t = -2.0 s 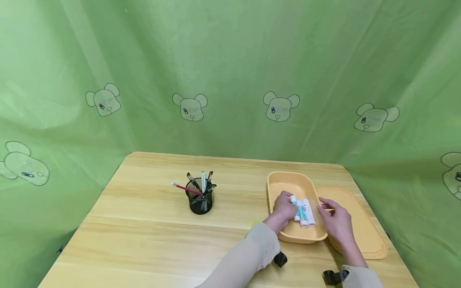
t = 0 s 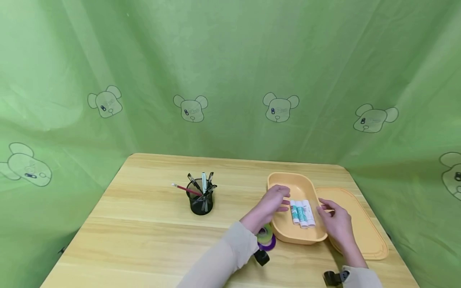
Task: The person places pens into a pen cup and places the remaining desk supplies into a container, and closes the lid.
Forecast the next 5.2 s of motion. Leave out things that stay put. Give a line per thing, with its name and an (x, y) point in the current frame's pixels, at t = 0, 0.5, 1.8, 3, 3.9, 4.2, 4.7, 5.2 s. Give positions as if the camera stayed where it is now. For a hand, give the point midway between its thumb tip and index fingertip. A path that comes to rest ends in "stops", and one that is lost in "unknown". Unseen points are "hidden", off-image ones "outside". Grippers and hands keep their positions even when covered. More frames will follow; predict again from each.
yellow-green tape roll: (264, 234) (264, 234) (261, 231) (260, 227) (261, 214) (265, 209) (278, 202) (295, 198)
left hand: (299, 189) (277, 193) (272, 227) (272, 222) (272, 209) (275, 205) (287, 198) (301, 193)

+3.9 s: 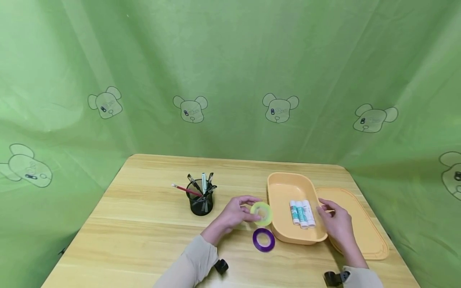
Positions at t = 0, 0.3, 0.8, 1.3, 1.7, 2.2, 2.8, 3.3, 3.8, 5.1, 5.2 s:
yellow-green tape roll: (261, 214) (265, 209) (278, 202) (295, 198) (301, 194) (300, 191) (298, 193) (296, 195) stops
left hand: (272, 209) (275, 205) (287, 198) (301, 193) (306, 189) (306, 186) (305, 188) (303, 189) (303, 189) (299, 191) (299, 191)

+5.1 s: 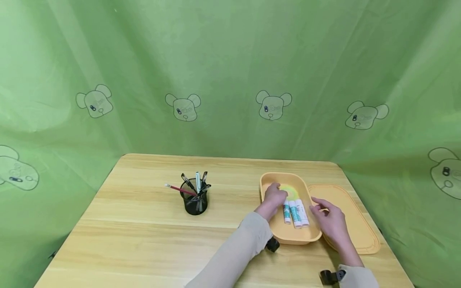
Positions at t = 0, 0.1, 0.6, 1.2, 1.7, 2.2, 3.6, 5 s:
purple tape roll: (259, 238) (259, 238) (259, 238) (259, 238) (259, 238) (257, 238) (255, 241) (262, 227)
left hand: (293, 188) (293, 188) (297, 182) (268, 190) (261, 219) (266, 234) (267, 241) (273, 225)

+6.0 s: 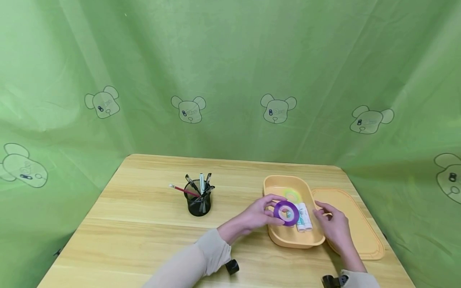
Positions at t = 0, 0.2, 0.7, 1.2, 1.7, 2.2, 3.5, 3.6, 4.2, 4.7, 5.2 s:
purple tape roll: (286, 214) (289, 214) (298, 216) (307, 226) (308, 231) (306, 233) (304, 233) (304, 233) (303, 232) stops
left hand: (295, 211) (297, 211) (306, 212) (315, 220) (316, 225) (314, 227) (319, 225) (319, 224) (315, 222) (312, 215) (284, 191)

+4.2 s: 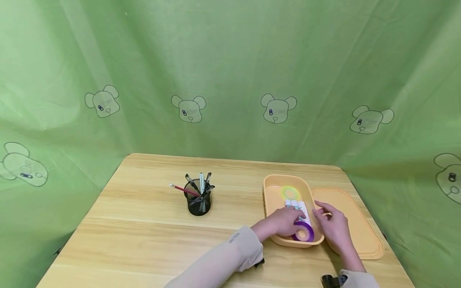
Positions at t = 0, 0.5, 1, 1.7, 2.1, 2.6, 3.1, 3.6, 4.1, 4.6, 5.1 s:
orange plastic lid: (348, 223) (348, 223) (348, 223) (348, 223) (348, 223) (348, 223) (346, 224) (337, 220) (333, 217) (337, 211) (334, 209)
left hand: (315, 222) (312, 215) (284, 191) (275, 192) stops
right hand: (324, 204) (324, 204) (324, 204) (322, 201) (322, 201) (365, 205) (374, 215) (361, 215) (364, 209) (370, 202) (368, 203)

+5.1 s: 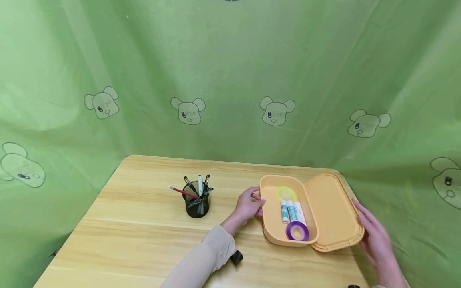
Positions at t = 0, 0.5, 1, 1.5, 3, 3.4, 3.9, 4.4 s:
orange plastic lid: (332, 212) (319, 208) (311, 208) (308, 209) (309, 213) stops
right hand: (365, 205) (337, 197) (318, 201) (304, 204) (292, 213) (292, 213) (310, 202) (348, 207)

